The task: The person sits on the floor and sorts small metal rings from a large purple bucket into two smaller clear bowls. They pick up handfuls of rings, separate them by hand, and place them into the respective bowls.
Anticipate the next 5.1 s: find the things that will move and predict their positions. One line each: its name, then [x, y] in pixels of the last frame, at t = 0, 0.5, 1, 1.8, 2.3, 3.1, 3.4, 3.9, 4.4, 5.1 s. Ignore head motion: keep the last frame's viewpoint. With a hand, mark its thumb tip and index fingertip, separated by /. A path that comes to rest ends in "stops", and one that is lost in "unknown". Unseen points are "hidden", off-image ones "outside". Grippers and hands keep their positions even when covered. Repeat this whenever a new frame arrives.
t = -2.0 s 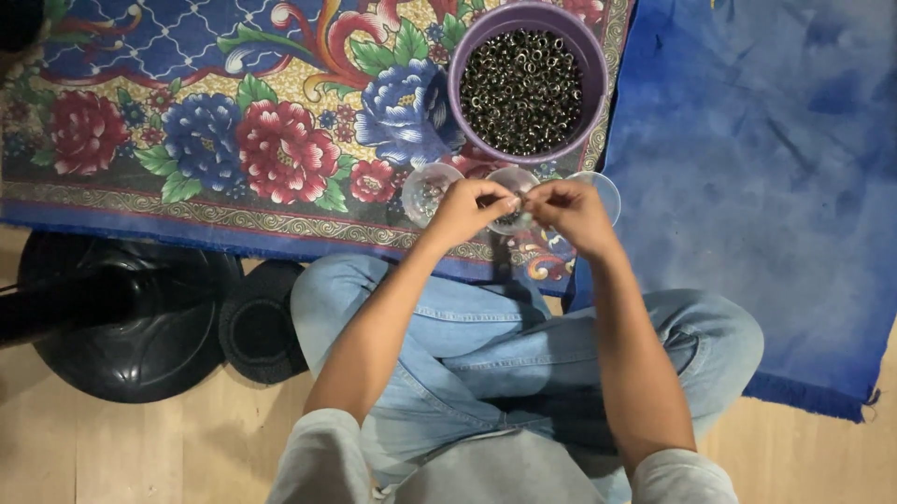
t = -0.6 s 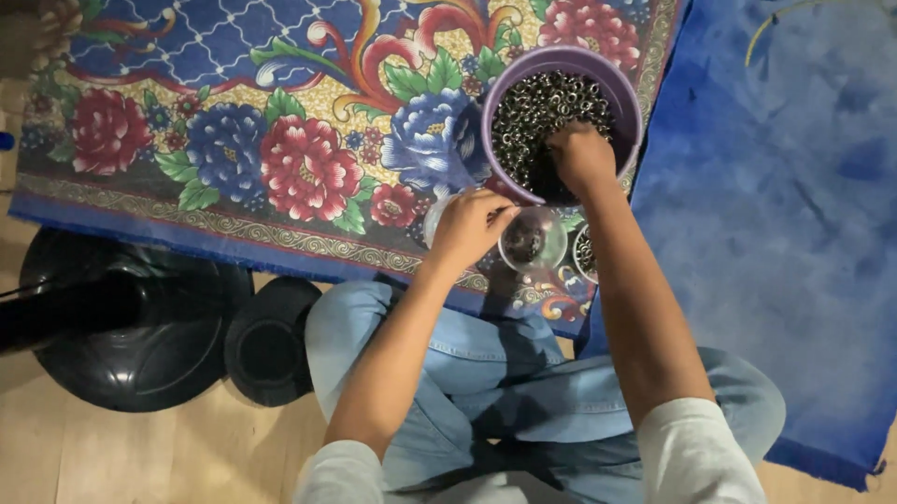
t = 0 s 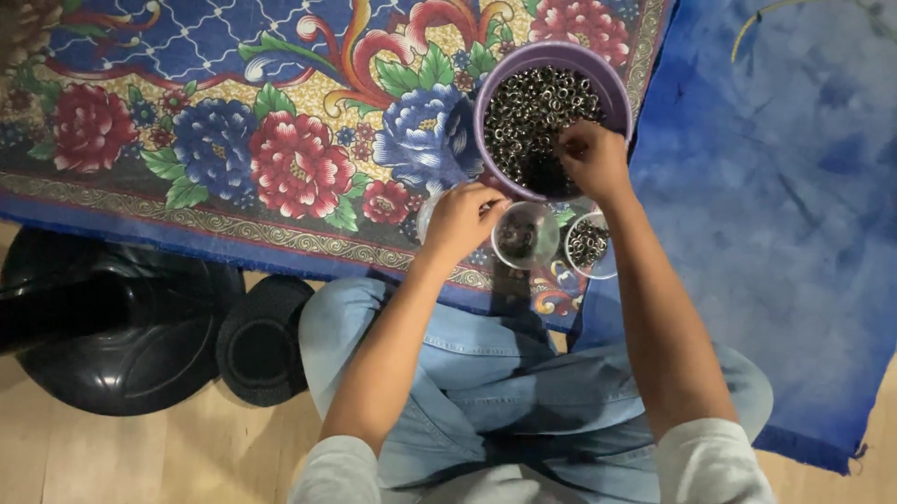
small metal ring: [559, 146] [598, 233] hidden hidden hidden hidden hidden hidden hidden hidden
small cluster of metal rings: hidden hidden hidden hidden hidden [546, 215] [542, 231] [606, 221] hidden hidden
left hand: [506, 207]/[505, 206] [504, 216]/[506, 213] [505, 193]/[506, 188] [520, 124]/[515, 130] [507, 129]/[511, 129] [545, 218]/[545, 208] [537, 229]/[534, 221] [545, 228]/[545, 222] [519, 200]/[519, 193] [522, 181]/[523, 173]
right hand: [562, 155]/[559, 142] [600, 234]/[594, 224] [592, 235]/[589, 226] [582, 220]/[582, 209] [581, 220]/[580, 210] [560, 226]/[555, 209] [548, 241]/[547, 223] [603, 225]/[603, 216] [619, 236]/[627, 232] [577, 155]/[576, 150]

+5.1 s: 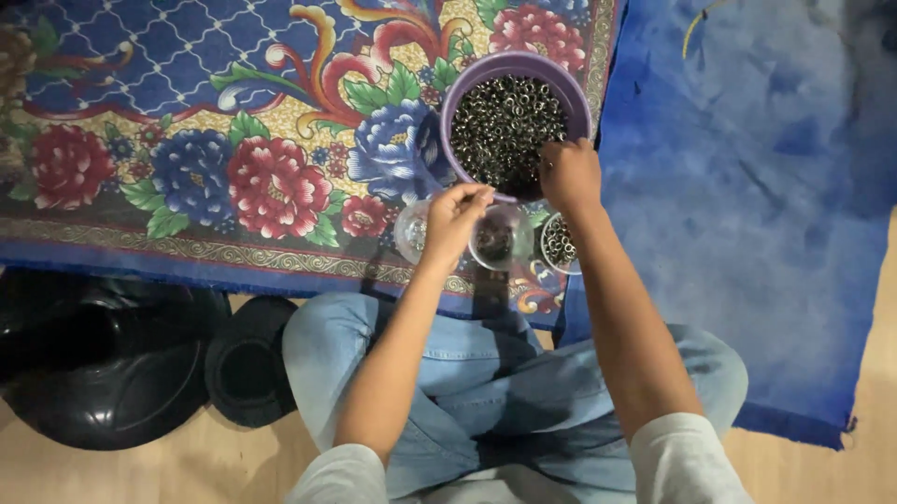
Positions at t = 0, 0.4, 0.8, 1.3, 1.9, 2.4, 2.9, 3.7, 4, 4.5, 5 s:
small cluster of metal rings: hidden hidden hidden [520, 193] [523, 216] [516, 219] [526, 240] hidden hidden hidden hidden
left hand: [490, 192]/[490, 184] [494, 193]/[495, 185] [495, 196]/[497, 187] [503, 201]/[505, 193] [513, 222]/[515, 204] [515, 227]/[512, 209] [523, 244]/[529, 239] [507, 221]/[511, 217] [495, 176]/[504, 178] [528, 182]/[531, 175] [536, 177]/[532, 170]
right hand: [545, 163]/[543, 158] [526, 146]/[529, 134] [533, 151]/[533, 144] [522, 192]/[523, 182] [531, 219]/[535, 210] [580, 236]/[573, 229] [528, 236]/[526, 234] [570, 232]/[574, 228] [560, 229]/[562, 223] [554, 230]/[556, 222] [553, 229]/[554, 222]

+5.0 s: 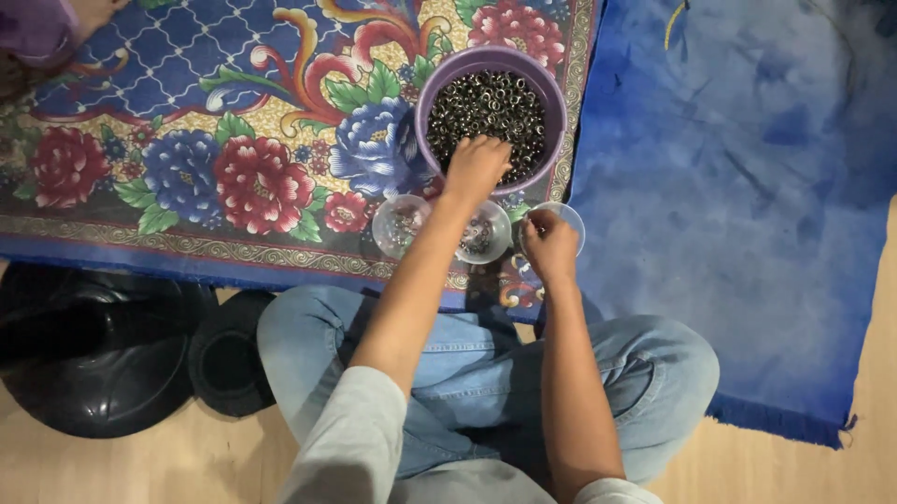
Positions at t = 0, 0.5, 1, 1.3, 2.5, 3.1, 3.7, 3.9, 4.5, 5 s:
small cluster of metal rings: hidden [461, 236] [472, 230] [488, 214] hidden hidden hidden hidden hidden hidden
small metal ring: hidden hidden hidden hidden hidden [493, 161] [523, 230] [543, 225] hidden hidden
left hand: [509, 170]/[505, 163] [461, 244]/[461, 238] [472, 241]/[472, 226] [468, 235]/[468, 217] [462, 221]/[462, 216] [458, 217]/[458, 211] [462, 219]/[461, 215] [461, 221]/[461, 217] [461, 223]/[461, 217] [463, 187]/[467, 182]
right hand: [525, 221]/[527, 215] [490, 231]/[486, 223] [471, 233]/[469, 221] [490, 217]/[491, 211] [493, 173]/[488, 166] [494, 161]/[485, 154] [522, 228]/[527, 223] [545, 227]/[550, 224] [579, 238]/[580, 230] [570, 225]/[572, 226]

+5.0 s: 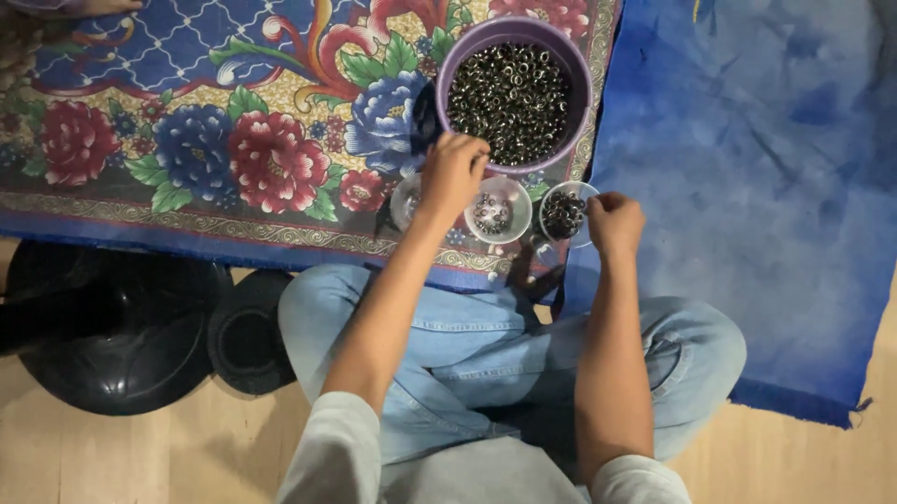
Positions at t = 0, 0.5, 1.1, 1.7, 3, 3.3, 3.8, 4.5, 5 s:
small cluster of metal rings: hidden hidden hidden [508, 203] [507, 192] [518, 203] [555, 200] hidden hidden
left hand: [486, 159]/[490, 154] [498, 130]/[501, 135] [492, 135]/[489, 134] [501, 211]/[501, 207] [509, 196]/[505, 186] [514, 207]/[516, 197] [504, 201]/[508, 198] [477, 184]/[477, 185] [476, 184]/[475, 185]
right hand: [593, 200]/[593, 201] [571, 194]/[573, 194] [558, 194]/[560, 194] [517, 205]/[510, 191] [559, 196]/[561, 193] [521, 200]/[519, 200] [554, 198]/[550, 203] [481, 208]/[493, 204] [489, 209]/[489, 204]

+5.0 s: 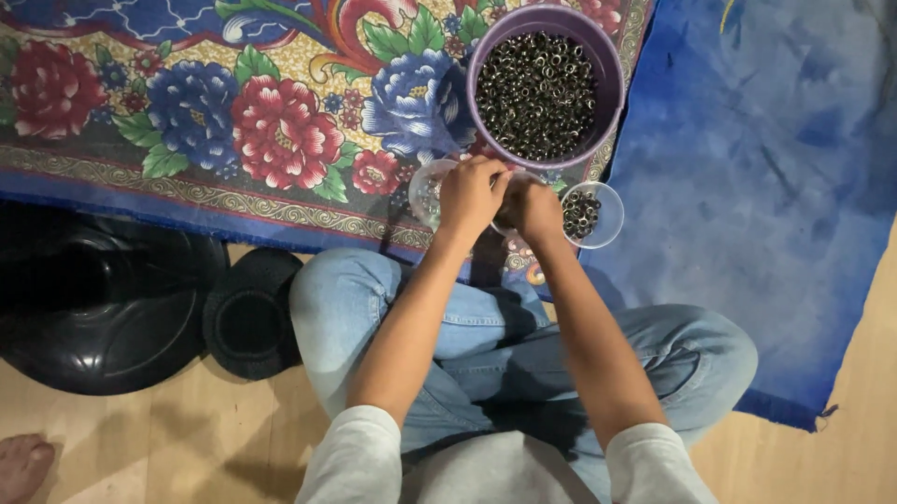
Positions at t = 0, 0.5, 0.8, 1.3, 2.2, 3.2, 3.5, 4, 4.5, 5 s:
small cluster of metal rings: hidden hidden hidden hidden hidden hidden [552, 108] [542, 154] [546, 186] [588, 193]
left hand: [507, 177]/[505, 178] [507, 174]/[505, 175] [507, 174]/[505, 175] [510, 174]/[509, 174] [524, 179]/[523, 174] [519, 181]/[521, 176] [519, 179]/[521, 174] [538, 178]/[541, 145] [538, 184]/[539, 173] [533, 185]/[531, 173]
right hand: [508, 202]/[508, 198] [520, 203]/[515, 201] [510, 200]/[515, 197] [568, 206]/[571, 199] [560, 121]/[562, 112] [553, 100]/[548, 93] [550, 108]/[552, 102] [548, 153]/[548, 150] [554, 188]/[553, 176] [593, 192]/[594, 184]

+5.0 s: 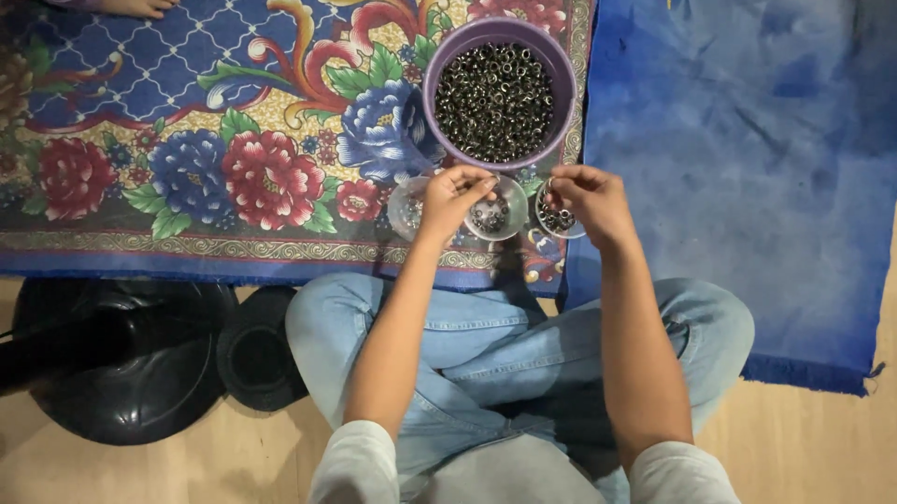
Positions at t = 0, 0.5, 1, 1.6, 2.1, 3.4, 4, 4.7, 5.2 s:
small cluster of metal rings: hidden hidden hidden hidden [501, 114] [499, 202] [564, 192] hidden hidden
left hand: [492, 185]/[489, 174] [489, 185]/[489, 171] [491, 188]/[490, 173] [512, 202]/[514, 193] [502, 118]/[505, 112] [496, 211]/[498, 206] [489, 201]/[490, 197] [486, 198]/[488, 194] [483, 195]/[485, 191]
right hand: [554, 182]/[555, 174] [565, 189]/[566, 184] [591, 193]/[598, 191] [541, 205]/[539, 199] [559, 199]/[560, 192] [507, 206]/[501, 198] [565, 196]/[563, 188] [510, 146]/[505, 140] [480, 136]/[478, 130]

